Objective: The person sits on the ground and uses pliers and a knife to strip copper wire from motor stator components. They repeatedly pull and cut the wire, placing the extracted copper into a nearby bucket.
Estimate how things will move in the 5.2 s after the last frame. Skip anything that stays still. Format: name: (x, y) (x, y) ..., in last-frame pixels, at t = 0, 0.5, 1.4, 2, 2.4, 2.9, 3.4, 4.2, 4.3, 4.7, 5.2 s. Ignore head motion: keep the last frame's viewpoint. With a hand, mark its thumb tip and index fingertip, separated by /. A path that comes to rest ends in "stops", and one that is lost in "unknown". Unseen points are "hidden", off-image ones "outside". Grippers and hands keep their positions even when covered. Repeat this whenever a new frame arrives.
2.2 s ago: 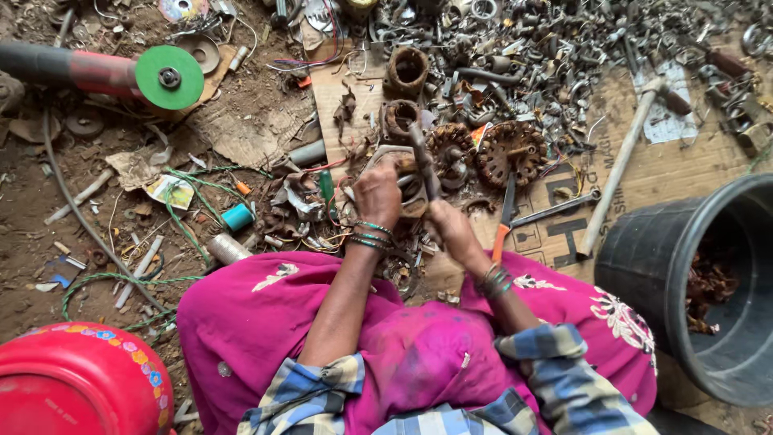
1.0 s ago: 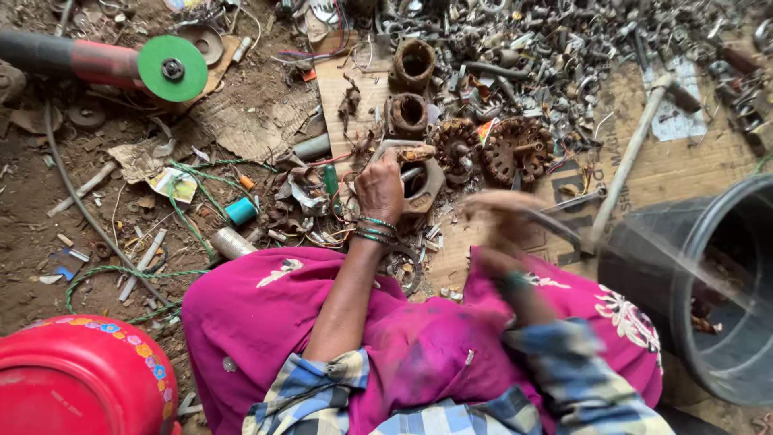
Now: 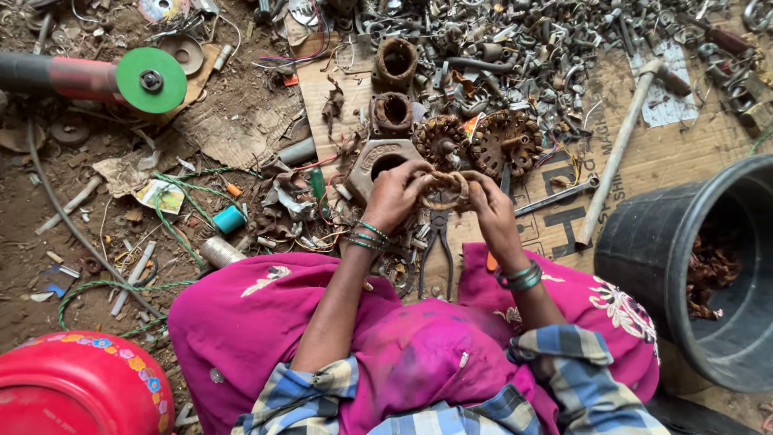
copper wire coil: (443, 190) (445, 191) (449, 200) (444, 200) (430, 202) (433, 205) (440, 198) (438, 208) (439, 207) (436, 205) (432, 209)
left hand: (430, 177)/(428, 164) (444, 189)/(439, 172) (441, 197)/(441, 180) (442, 182)/(438, 176) (427, 174)/(422, 171) (428, 177)/(421, 175) (441, 178)/(436, 175) (442, 181)/(427, 187) (443, 182)/(427, 190) (436, 171)/(424, 180) (430, 174)/(416, 187)
right hand: (471, 188)/(460, 180) (463, 188)/(454, 179) (467, 186)/(455, 187) (469, 183)/(459, 201) (442, 199)/(443, 191) (445, 193)/(439, 195) (443, 200)/(446, 199) (440, 206)/(447, 189) (437, 209)/(444, 190) (438, 202)/(441, 190) (444, 208)/(444, 194)

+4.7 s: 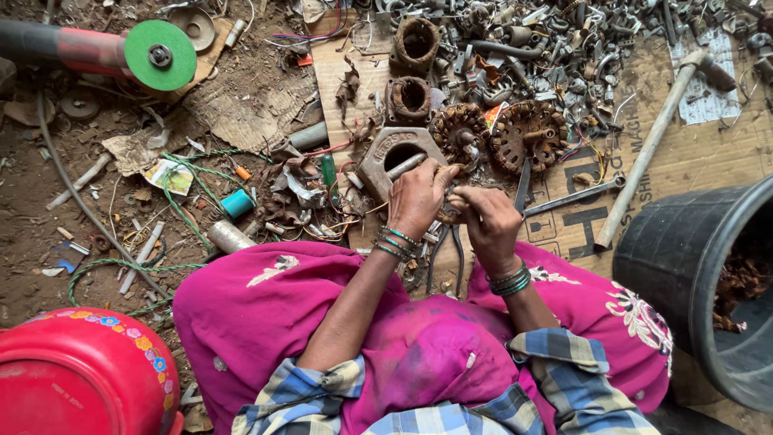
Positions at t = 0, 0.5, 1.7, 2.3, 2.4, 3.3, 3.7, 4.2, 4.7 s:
copper wire coil: (452, 203) (447, 207) (450, 214) (480, 188) (494, 196) (497, 205) (501, 207) (504, 207) (484, 205)
left hand: (454, 169)/(441, 177) (447, 171)/(432, 183) (455, 177)/(438, 187) (492, 186)/(473, 186) (505, 198)/(491, 193) (497, 232)/(487, 194) (493, 235)/(496, 196) (475, 228)/(482, 213) (474, 210)/(478, 192)
right hand: (455, 200)/(458, 189) (461, 208)/(461, 193) (460, 207)/(451, 205) (500, 172)/(487, 177) (506, 168)/(493, 175) (552, 206)/(535, 195) (574, 203)/(549, 182) (543, 170)/(514, 186) (541, 170)/(492, 194)

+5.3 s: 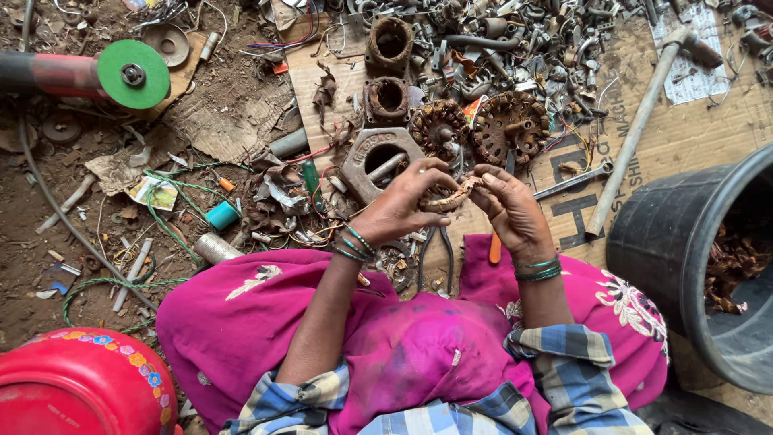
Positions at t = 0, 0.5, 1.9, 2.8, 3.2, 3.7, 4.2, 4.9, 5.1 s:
copper wire coil: (451, 197) (448, 192) (442, 171) (434, 166) (436, 158) (458, 175) (449, 200) (435, 210) (451, 202)
left hand: (444, 224)/(453, 186) (440, 206)/(446, 180) (435, 178)/(435, 147) (416, 156)/(420, 153) (409, 154)/(420, 152) (419, 159)/(436, 157) (424, 178)/(431, 189) (439, 202)/(425, 201) (428, 176)/(430, 191)
right hand: (490, 174)/(477, 167) (483, 172)/(466, 202) (466, 188)/(449, 198) (447, 187)/(446, 169) (456, 171)/(453, 153) (509, 165)/(473, 194) (485, 202)/(465, 222) (441, 214)/(439, 221) (478, 186)/(464, 214)

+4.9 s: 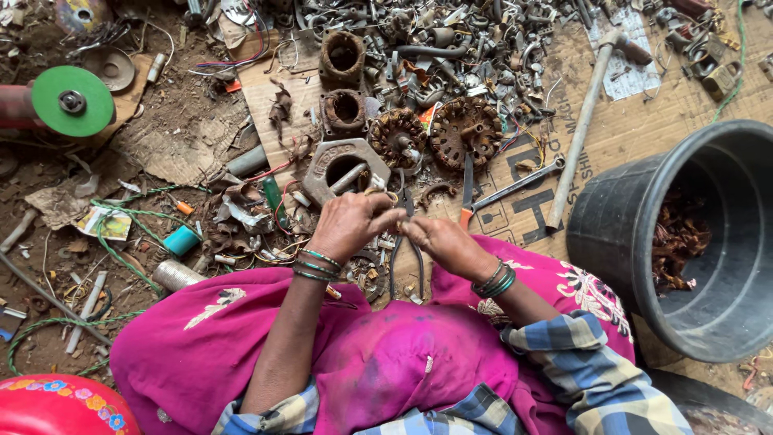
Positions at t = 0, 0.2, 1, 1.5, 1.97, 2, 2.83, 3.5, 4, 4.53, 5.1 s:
copper wire coil: (402, 220) (416, 211) (399, 193) (395, 189) (399, 189) (399, 189) (392, 184) (398, 187) (405, 194) (403, 187) (397, 179)
left hand: (405, 212)/(392, 212) (391, 188)/(395, 202) (349, 164)/(366, 179) (348, 166)/(368, 178) (361, 170)/(378, 185) (361, 169)/(377, 184) (344, 161)/(363, 173) (349, 161)/(363, 178) (362, 166)/(365, 194) (360, 166)/(372, 186) (346, 162)/(363, 177)
right hand: (408, 224)/(407, 230) (441, 194)/(431, 222) (439, 187)/(399, 186) (422, 205)/(401, 187) (418, 206)/(399, 200) (417, 206)/(400, 200) (428, 194)/(418, 177) (437, 195)/(417, 198) (440, 202)/(424, 199) (437, 190)/(428, 189) (429, 191)/(429, 179)

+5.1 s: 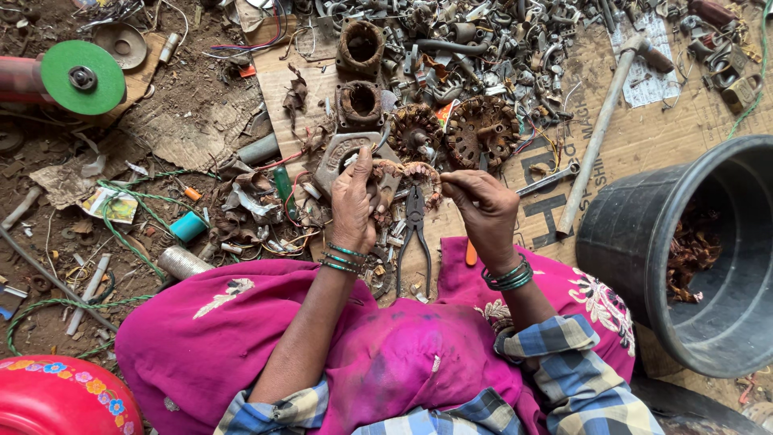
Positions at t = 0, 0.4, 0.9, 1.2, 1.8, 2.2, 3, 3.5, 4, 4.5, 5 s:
copper wire coil: (413, 173) (414, 175) (414, 173) (413, 175) (417, 172) (418, 174) (410, 157) (414, 158) (424, 158) (430, 166) (427, 175)
left hand: (363, 152)/(378, 168) (369, 154)/(380, 169) (365, 155)/(378, 169) (367, 155)/(377, 168) (370, 156)/(379, 175) (373, 155)/(381, 176) (356, 155)/(382, 162) (364, 158)/(390, 162) (380, 169)/(398, 171) (397, 178)/(408, 181) (429, 188)/(419, 182)
right hand: (446, 187)/(447, 174) (450, 181)/(452, 179) (447, 185)/(445, 174) (445, 186)/(446, 181) (457, 176)/(449, 174) (453, 185)/(450, 177) (442, 183)/(433, 176) (429, 190)/(437, 158) (441, 176)/(449, 154) (449, 176)/(442, 178) (464, 179)/(463, 183)

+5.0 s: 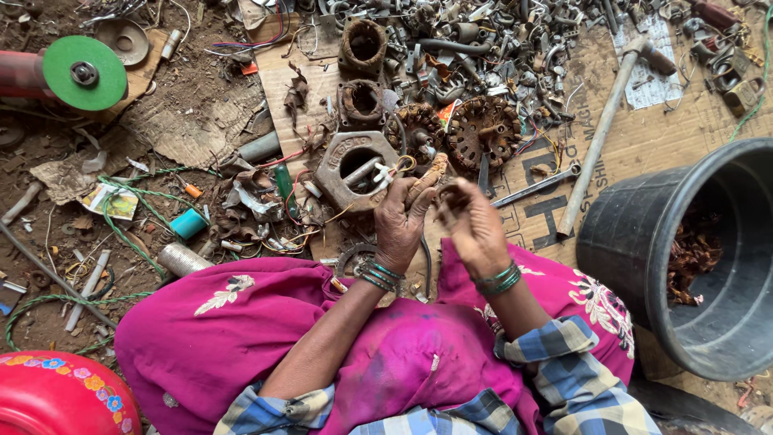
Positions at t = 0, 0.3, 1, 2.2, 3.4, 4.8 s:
copper wire coil: (429, 178) (441, 174) (415, 169) (420, 187) (398, 159) (420, 185)
left hand: (431, 190)/(421, 185) (399, 165)/(417, 178) (384, 161)/(392, 170) (403, 175)/(409, 185) (353, 156)/(371, 162) (397, 167)/(401, 179)
right hand: (466, 182)/(465, 185) (479, 161)/(482, 157) (469, 175)/(463, 177) (532, 175)/(512, 176) (417, 202)/(416, 202) (481, 166)/(480, 162)

